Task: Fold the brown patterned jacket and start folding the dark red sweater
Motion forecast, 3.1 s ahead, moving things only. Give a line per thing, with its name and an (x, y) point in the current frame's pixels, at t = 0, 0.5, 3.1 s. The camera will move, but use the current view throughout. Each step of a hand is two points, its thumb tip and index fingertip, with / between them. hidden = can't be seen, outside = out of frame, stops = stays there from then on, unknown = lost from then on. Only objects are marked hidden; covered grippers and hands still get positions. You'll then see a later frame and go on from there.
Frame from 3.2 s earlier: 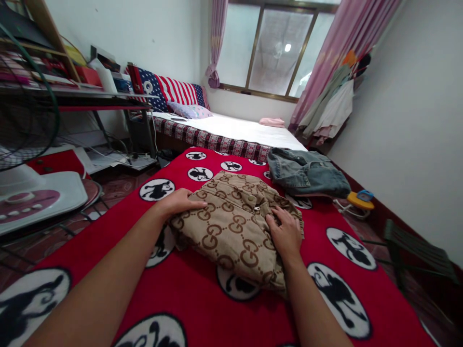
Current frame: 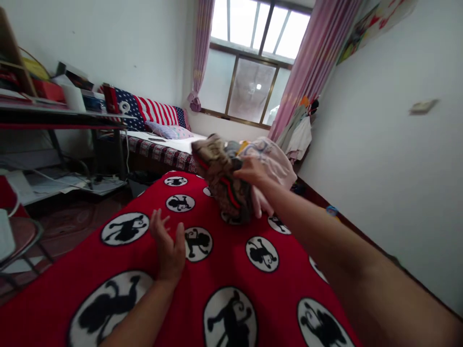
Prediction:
brown patterned jacket: (223, 179) (204, 250) hidden
stack of folded clothes: (259, 173) (192, 202) (207, 192)
dark red sweater: hidden (279, 205) (203, 261)
left hand: (182, 224)/(162, 209) (183, 214)/(175, 201) (197, 201)/(198, 190)
right hand: (235, 176)/(239, 170) (228, 241)/(220, 238) (218, 251)/(209, 266)

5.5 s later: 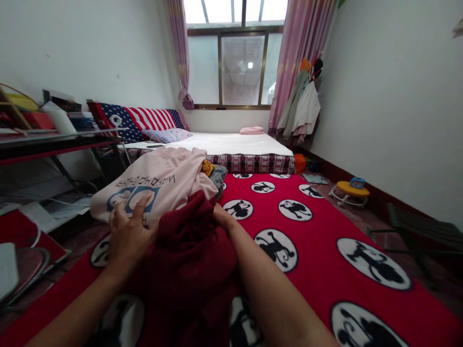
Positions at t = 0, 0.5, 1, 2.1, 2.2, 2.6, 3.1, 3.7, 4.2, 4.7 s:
stack of folded clothes: (165, 183) (161, 183) (158, 183) (148, 202) stops
dark red sweater: hidden (146, 257) (159, 272) (277, 278) (276, 280) (268, 293) (301, 285) (286, 296) (318, 331) (267, 279)

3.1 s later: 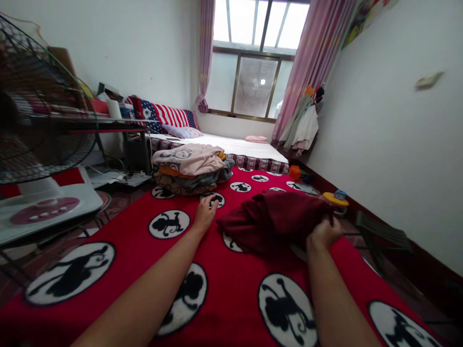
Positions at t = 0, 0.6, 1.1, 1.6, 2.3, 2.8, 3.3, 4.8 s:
dark red sweater: (273, 220) (265, 224) (276, 218) (255, 213) (274, 208) (260, 213) (242, 213) (240, 216)
left hand: (217, 201)/(217, 196) (223, 203)/(223, 200) (238, 222)/(244, 214) (220, 205)/(222, 200) stops
right hand: (323, 212)/(324, 209) (273, 218)/(284, 206) (296, 201)/(288, 201) (300, 188)/(300, 187) (328, 203)/(335, 199) (310, 210)/(312, 210) (332, 212)/(328, 216) (291, 250)/(275, 231)

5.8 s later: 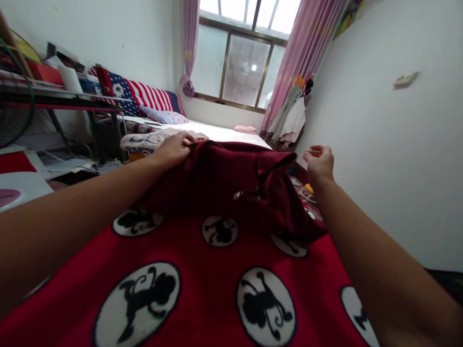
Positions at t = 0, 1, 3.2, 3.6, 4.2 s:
dark red sweater: (228, 188) (226, 200) (214, 217) (222, 235) (224, 241)
left hand: (196, 153)/(197, 151) (207, 199)/(205, 192) (199, 199)/(203, 194) (183, 191)/(186, 188) (184, 196)/(189, 193)
right hand: (305, 154)/(305, 155) (298, 204)/(296, 203) (275, 206)/(274, 206) unknown

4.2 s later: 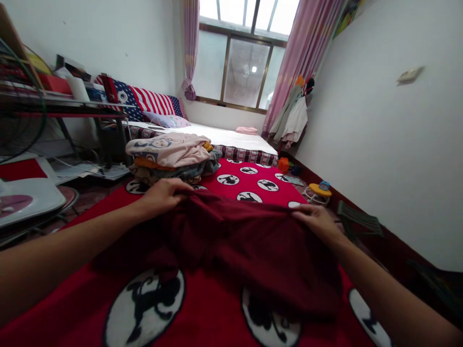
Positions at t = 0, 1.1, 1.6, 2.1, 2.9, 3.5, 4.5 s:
dark red sweater: (228, 241) (223, 239) (234, 216) (226, 224) (233, 221) (229, 222) (237, 202)
left hand: (188, 197)/(193, 194) (191, 221)/(190, 219) (226, 220)/(233, 194) (156, 226)/(169, 226) (215, 229)/(218, 212) (221, 256)/(221, 257) (210, 144)/(207, 138)
right hand: (292, 214)/(291, 215) (305, 239)/(305, 236) (265, 217)/(267, 201) (286, 259)/(280, 241) (317, 209)/(312, 200) (282, 216)/(281, 203) (290, 161)/(296, 154)

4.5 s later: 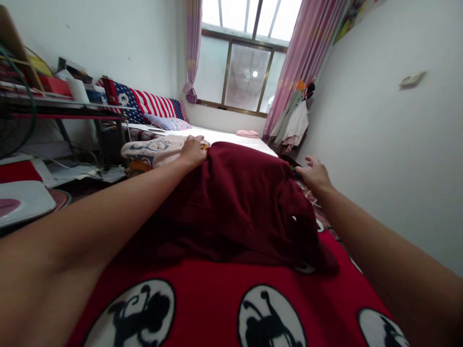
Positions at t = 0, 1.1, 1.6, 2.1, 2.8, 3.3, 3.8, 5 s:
dark red sweater: (235, 207) (222, 211) (225, 213) (226, 213) (227, 216) (226, 229) (240, 265) (227, 258)
left hand: (207, 147)/(204, 140) (170, 266)/(182, 258) (123, 245)/(116, 259) unknown
right hand: (292, 165)/(298, 157) (308, 227)/(303, 222) (307, 232)/(301, 225) (306, 230)/(301, 224) (292, 244)/(280, 233) (336, 280)/(320, 270) (292, 229)/(294, 217) (256, 219)/(252, 219)

